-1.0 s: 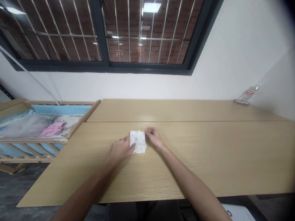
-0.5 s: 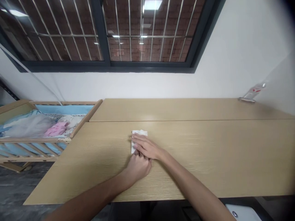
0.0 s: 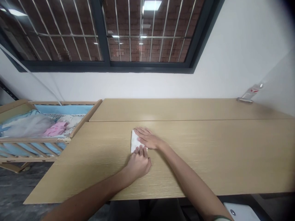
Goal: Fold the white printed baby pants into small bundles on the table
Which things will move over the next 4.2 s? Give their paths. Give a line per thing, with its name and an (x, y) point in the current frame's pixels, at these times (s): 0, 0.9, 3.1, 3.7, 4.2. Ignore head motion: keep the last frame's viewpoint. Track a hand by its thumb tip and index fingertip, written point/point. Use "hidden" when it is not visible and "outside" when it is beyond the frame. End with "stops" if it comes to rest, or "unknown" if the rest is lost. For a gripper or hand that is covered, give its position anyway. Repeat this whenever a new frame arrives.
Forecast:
white printed baby pants: hidden hidden hidden (83, 214) (128, 185)
left hand: (148, 158)/(145, 148) (133, 139)/(129, 145) unknown
right hand: (138, 138)/(134, 130) (148, 129)/(147, 128) unknown

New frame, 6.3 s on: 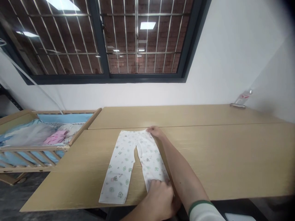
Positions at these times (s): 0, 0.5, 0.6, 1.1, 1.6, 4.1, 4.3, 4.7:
white printed baby pants: (136, 158) (135, 160) (135, 160) (131, 160) (122, 165) (135, 163) stops
left hand: (181, 201)/(173, 196) (172, 192)/(169, 197) (170, 189)/(168, 197) (152, 183)/(153, 202) (114, 188)/(111, 209) (144, 210)/(139, 193) (136, 205)/(135, 192) (123, 201)/(131, 197)
right hand: (147, 130)/(148, 131) (147, 131)/(148, 130) (147, 131)/(148, 130) (141, 123)/(142, 123) (122, 129)/(121, 127) (132, 134)/(128, 129) (133, 139)/(130, 135) (140, 209)/(134, 196)

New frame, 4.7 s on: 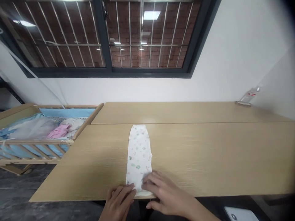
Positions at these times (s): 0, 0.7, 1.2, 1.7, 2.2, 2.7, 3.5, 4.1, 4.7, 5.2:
white printed baby pants: (139, 160) (142, 157) (141, 150) (140, 148) (140, 149) (139, 150) (140, 144) (139, 139) (139, 136) (138, 138)
left hand: (129, 195)/(137, 191) (133, 150)/(135, 149) (134, 134)/(135, 134) (150, 181)/(143, 168) (150, 180)/(145, 164) (142, 173)/(142, 164) (133, 152)/(134, 152) (132, 136)/(129, 138) (144, 141)/(139, 129) (139, 141)/(131, 132)
right hand: (146, 203)/(140, 190) (149, 151)/(149, 146) (145, 135)/(144, 135) (131, 163)/(122, 153) (133, 152)/(128, 144) (138, 140)/(134, 133) (148, 149)/(144, 149) (145, 135)/(148, 135) (137, 144)/(134, 133) (138, 144)/(139, 131)

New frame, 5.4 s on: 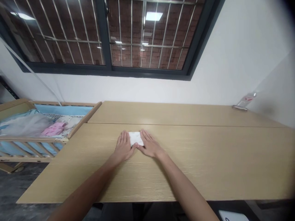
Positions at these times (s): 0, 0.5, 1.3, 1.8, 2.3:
white printed baby pants: (136, 139) (136, 138) (136, 145) (137, 144) (135, 141)
left hand: (135, 143)/(127, 132) (134, 145)/(134, 136) (132, 145)/(131, 139) (134, 151)/(133, 149) (144, 163)/(145, 159)
right hand: (136, 144)/(140, 131) (142, 145)/(138, 133) (144, 133)/(147, 129) (141, 135)/(141, 133) (133, 147)/(126, 143)

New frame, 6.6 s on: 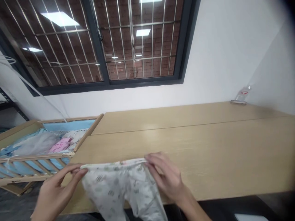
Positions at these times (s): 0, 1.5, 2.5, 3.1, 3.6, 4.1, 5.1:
white printed baby pants: (122, 187) (138, 164) (136, 164) (127, 166) (123, 170) stops
right hand: (151, 166)/(146, 159) (148, 132)/(148, 133) (147, 132)/(147, 132) (135, 127)/(136, 126) (125, 133)/(124, 132) (120, 133)/(120, 133) (118, 154)/(117, 146)

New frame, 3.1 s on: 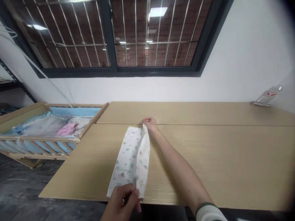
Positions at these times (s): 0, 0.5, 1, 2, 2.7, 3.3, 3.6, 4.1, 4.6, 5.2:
white printed baby pants: (133, 161) (127, 164) (127, 164) (127, 163) (139, 161) (143, 162) (142, 160) (146, 173) (145, 152) (143, 149)
left hand: (139, 187)/(138, 208) (110, 189)/(105, 204) (107, 193)/(105, 201) (127, 207)/(129, 189) (153, 209)/(146, 189) (145, 202)/(145, 191) (131, 200)/(141, 194) (136, 217)/(143, 213) (138, 135)/(139, 136) (155, 171)/(147, 157)
right hand: (142, 120)/(144, 120) (131, 125)/(130, 124) (126, 125)/(126, 125) (124, 147)/(122, 138) (135, 133)/(133, 126) (141, 143)/(137, 139) (149, 209)/(142, 192) (165, 212)/(152, 209) (152, 136)/(150, 136) (142, 147)/(137, 136)

